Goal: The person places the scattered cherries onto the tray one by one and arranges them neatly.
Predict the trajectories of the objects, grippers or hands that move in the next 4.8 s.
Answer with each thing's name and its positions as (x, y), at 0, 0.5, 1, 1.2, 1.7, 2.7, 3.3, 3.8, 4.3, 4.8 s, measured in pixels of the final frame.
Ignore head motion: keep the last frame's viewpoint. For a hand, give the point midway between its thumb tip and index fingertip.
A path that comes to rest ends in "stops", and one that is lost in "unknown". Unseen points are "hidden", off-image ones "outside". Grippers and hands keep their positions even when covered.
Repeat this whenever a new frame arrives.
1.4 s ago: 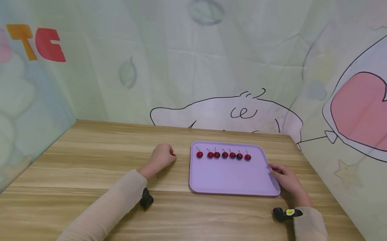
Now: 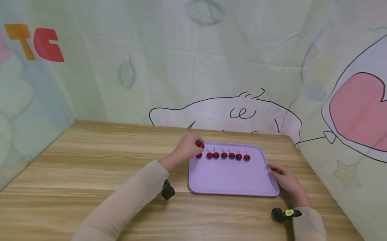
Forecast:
red cherry: (201, 145) (230, 156) (247, 164) (249, 168) (250, 173) stops
left hand: (196, 146) (224, 157) (239, 164) (242, 167) (242, 171) (243, 172) (227, 158) (199, 150) (174, 152) (155, 160)

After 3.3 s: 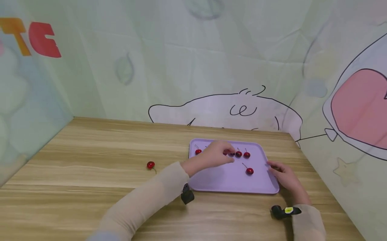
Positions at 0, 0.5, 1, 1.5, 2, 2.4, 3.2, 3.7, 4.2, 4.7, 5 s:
red cherry: (151, 165) (151, 165) (151, 165) (151, 165) (151, 164) (150, 165) (163, 158) (192, 150) (218, 152) (231, 161) (234, 164)
left hand: (227, 156) (199, 148) (173, 150) (154, 158) (148, 164) (146, 166) (159, 158) (189, 151) (214, 153) (226, 162) (228, 165)

